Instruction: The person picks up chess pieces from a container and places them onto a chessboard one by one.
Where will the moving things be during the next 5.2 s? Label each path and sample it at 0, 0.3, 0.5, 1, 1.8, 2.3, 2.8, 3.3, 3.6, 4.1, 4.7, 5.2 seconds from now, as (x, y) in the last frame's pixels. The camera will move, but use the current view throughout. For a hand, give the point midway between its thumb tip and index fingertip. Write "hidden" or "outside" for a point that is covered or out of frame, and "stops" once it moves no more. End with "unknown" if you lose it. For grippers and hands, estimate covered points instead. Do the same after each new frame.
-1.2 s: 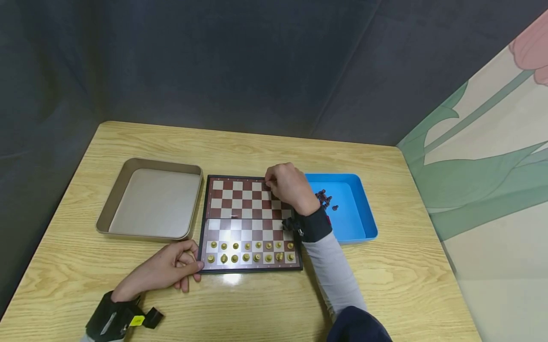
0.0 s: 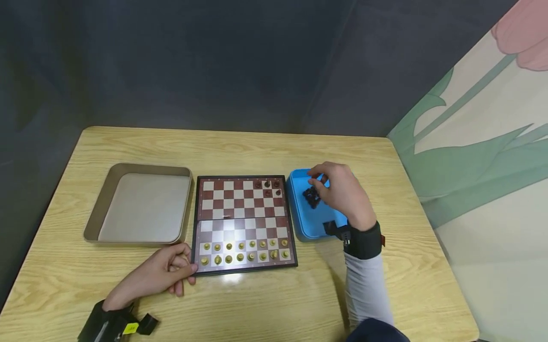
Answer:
dark brown chess pawn: (328, 202) (328, 202) (328, 202) (328, 202) (328, 202) (329, 197) (322, 189) (301, 183) (287, 178) (269, 181) (259, 191) (259, 193)
right hand: (314, 181) (328, 188) (332, 192) (338, 198) (339, 203) (337, 196) (329, 189) (307, 179) (293, 177) (275, 180) (265, 186) (263, 190)

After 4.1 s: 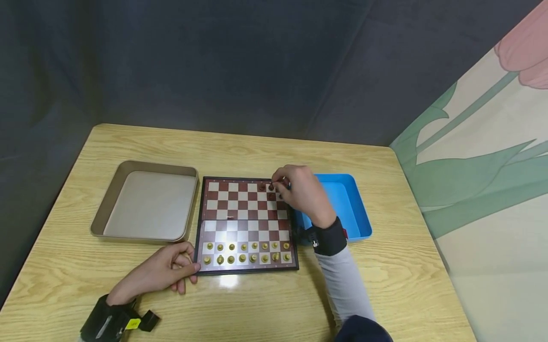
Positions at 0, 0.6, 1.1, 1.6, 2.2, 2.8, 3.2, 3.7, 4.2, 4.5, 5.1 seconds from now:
dark brown chess pawn: (273, 184) (263, 193) stops
right hand: (279, 183) (269, 189) (266, 193) (267, 193) (275, 189) (313, 186) (330, 192) (331, 198) (331, 201) (330, 204) (329, 205)

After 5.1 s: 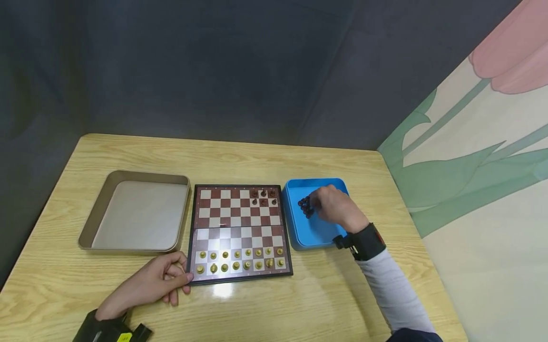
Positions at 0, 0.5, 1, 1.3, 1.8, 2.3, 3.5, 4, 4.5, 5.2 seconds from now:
tall dark brown chess piece: (311, 203) (312, 202) (299, 194) (291, 188) (274, 184) (254, 185) (246, 191) stops
right hand: (322, 208) (323, 204) (308, 193) (300, 187) (282, 182) (263, 180) (252, 187) (252, 188) (255, 186) (301, 186)

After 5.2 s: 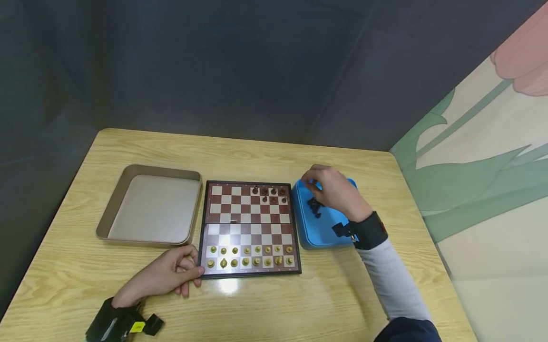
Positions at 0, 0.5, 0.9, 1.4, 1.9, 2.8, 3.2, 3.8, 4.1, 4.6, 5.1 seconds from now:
right hand: (310, 186) (324, 188) (330, 198) (333, 203) (335, 203) (334, 202) (334, 202) (333, 203) (331, 204) (328, 212) (324, 217)

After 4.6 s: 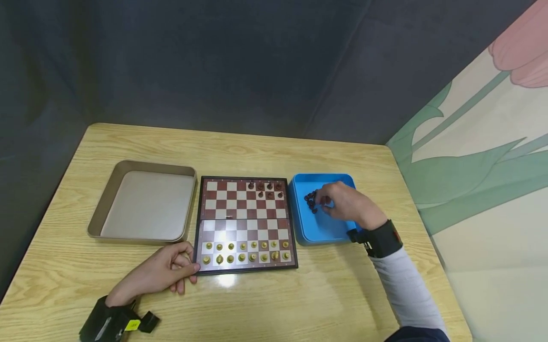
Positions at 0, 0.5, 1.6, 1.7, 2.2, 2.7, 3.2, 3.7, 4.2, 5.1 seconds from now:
dark brown chess pawn: (314, 211) (314, 210) (317, 208) (316, 206) (303, 197) (279, 191) (260, 189) (252, 192) stops
right hand: (325, 207) (321, 212) (323, 210) (324, 208) (310, 198) (286, 193) (268, 189) (261, 191) (258, 193) (258, 194)

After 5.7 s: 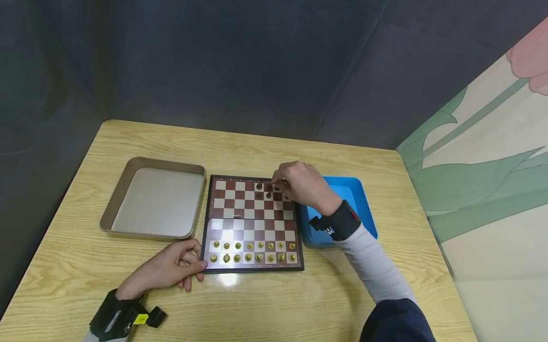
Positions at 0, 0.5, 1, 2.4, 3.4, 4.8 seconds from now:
tall dark brown chess piece: hidden hidden hidden (316, 199) (305, 187) (262, 178)
right hand: (280, 185) (309, 180) (321, 188) (324, 197) (313, 187) (268, 178)

